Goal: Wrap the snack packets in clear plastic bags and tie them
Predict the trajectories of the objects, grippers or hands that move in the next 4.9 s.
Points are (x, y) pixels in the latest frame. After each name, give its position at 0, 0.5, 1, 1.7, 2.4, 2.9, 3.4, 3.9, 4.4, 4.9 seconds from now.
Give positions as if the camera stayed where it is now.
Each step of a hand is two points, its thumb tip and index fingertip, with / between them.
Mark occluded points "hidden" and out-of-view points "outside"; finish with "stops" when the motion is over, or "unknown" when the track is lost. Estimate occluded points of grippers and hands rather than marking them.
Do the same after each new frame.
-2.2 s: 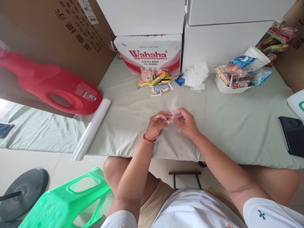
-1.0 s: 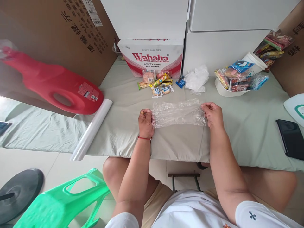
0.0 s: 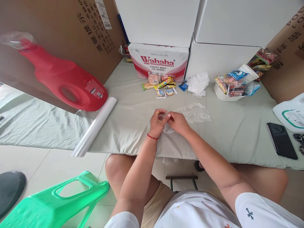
clear plastic film sheet: (190, 115) (180, 112) (185, 116) (181, 118) (186, 118) (186, 120) (184, 122) (176, 127) stops
left hand: (169, 114)/(164, 112) (154, 108)/(153, 113) (158, 109)/(155, 112) (144, 115)/(142, 111) (174, 110)/(171, 104) (170, 111)/(168, 105) (169, 112)/(168, 105) (165, 121)/(163, 112) stops
right hand: (166, 118)/(168, 121) (192, 126)/(192, 130) (204, 110)/(209, 108) (198, 107)/(201, 108) (206, 103)/(206, 106) (213, 127)/(213, 125) (165, 185)/(158, 173) (209, 141)/(204, 133) (174, 96)/(169, 87) (169, 98)/(173, 91)

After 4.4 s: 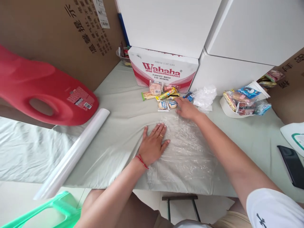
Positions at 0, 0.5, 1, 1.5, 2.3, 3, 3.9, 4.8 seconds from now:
white and blue cracker packets: (168, 104) (169, 105) (161, 104) (190, 118) (181, 139) (179, 142) (179, 144) (177, 144)
left hand: (169, 140)/(168, 127) (168, 140)/(168, 128) (167, 140)/(168, 128) (168, 139)/(166, 127) (167, 139)/(167, 127) (164, 132)/(156, 119) (163, 140)/(165, 130) (160, 149)/(162, 143)
right hand: (178, 110)/(173, 99) (172, 112)/(177, 103) (155, 105)/(165, 101) (185, 125)/(185, 114) (182, 147)/(178, 137) (181, 124)/(181, 119) (188, 146)/(182, 148) (187, 158)/(183, 159)

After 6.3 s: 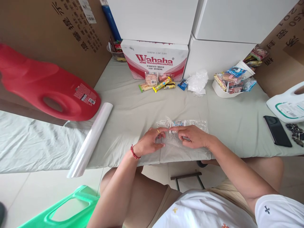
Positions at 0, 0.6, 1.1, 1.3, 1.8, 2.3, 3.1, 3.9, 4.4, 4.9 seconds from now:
clear plastic film sheet: (181, 133) (181, 134) (186, 130) (185, 131) (185, 130) (180, 129) (174, 127) (184, 125) (185, 123) (187, 126)
left hand: (163, 145)/(168, 134) (162, 141)/(167, 144) (163, 141)/(165, 143) (164, 142)/(165, 143) (164, 131)/(167, 131) (161, 125)/(162, 130) (158, 128)/(154, 124) (170, 124)/(170, 125) (175, 127)/(179, 126) (176, 126)/(178, 124)
right hand: (184, 141)/(184, 143) (174, 124)/(177, 118) (173, 137)/(169, 140) (171, 143)/(165, 143) (174, 144)/(168, 140) (195, 135)/(190, 135) (194, 120)/(193, 120) (174, 131)/(171, 123) (180, 132)/(177, 115) unknown

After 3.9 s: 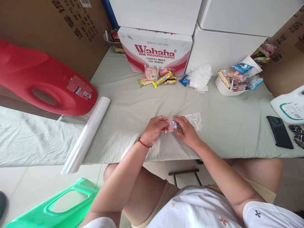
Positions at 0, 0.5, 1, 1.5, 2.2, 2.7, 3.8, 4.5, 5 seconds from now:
clear plastic film sheet: (184, 123) (186, 122) (187, 125) (186, 124) (172, 122) (174, 123) (171, 130) (169, 131) (172, 135)
white and blue cracker packets: (175, 125) (177, 122) (176, 124) (177, 125) (172, 122) (174, 123) (171, 130) (169, 131) (172, 135)
left hand: (169, 122)/(169, 123) (174, 125)/(178, 124) (175, 124)/(178, 122) (174, 125)/(179, 122) (166, 123)/(169, 115) (169, 124)/(170, 124) (173, 121)/(176, 119) (169, 119)/(171, 119) (175, 122)/(177, 123)
right hand: (173, 129)/(170, 121) (180, 130)/(177, 113) unknown

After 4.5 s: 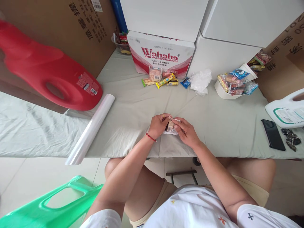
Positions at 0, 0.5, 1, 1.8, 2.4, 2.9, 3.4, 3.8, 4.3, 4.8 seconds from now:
clear plastic film sheet: (171, 127) (174, 130) (176, 123) (232, 87) (249, 70) (243, 71) stops
white and blue cracker packets: (171, 127) (174, 130) (176, 123) (232, 87) (249, 70) (243, 71) stops
crumpled clear plastic film: hidden hidden hidden hidden hidden hidden (200, 89) (189, 91) (176, 102) (175, 106)
left hand: (170, 117)/(172, 118) (176, 120)/(177, 121) (179, 125)/(176, 123) (175, 124)/(172, 122) (175, 122)/(173, 121) (175, 122)/(173, 122) (164, 114)/(165, 109) (169, 108)/(167, 110) (169, 107)/(165, 111) (167, 110)/(163, 112)
right hand: (176, 127)/(170, 120) (178, 122)/(176, 125) (183, 121)/(180, 120) (237, 88)/(238, 90) (258, 72)/(258, 72) (254, 74)/(254, 74) (206, 91)/(206, 89) (190, 95)/(192, 97) (185, 103)/(187, 104) (188, 101)/(188, 96)

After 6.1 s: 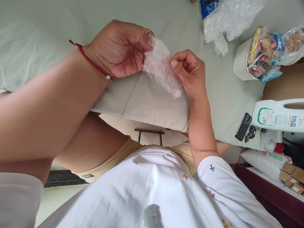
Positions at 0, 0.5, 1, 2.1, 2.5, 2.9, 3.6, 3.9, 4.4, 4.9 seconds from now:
crumpled clear plastic film: (161, 68) (171, 58) (171, 63) (174, 68) (170, 78) (175, 56) (188, 40) (179, 34) (182, 43) (174, 42)
left hand: (151, 46)/(152, 47) (167, 56)/(158, 55) (168, 54)/(160, 58) (163, 44)/(153, 31) (168, 56)/(168, 53) (155, 19)/(152, 25) outside (173, 20)/(163, 60) (160, 16)/(147, 34) outside
right hand: (178, 56)/(176, 61) (182, 52)/(181, 51) (177, 58)/(177, 63) (198, 46)/(193, 61) (191, 49)/(181, 59) (205, 44)/(193, 53) (223, 43)/(213, 49) (202, 49)/(190, 54) (219, 44)/(210, 51) (216, 50)/(209, 57)

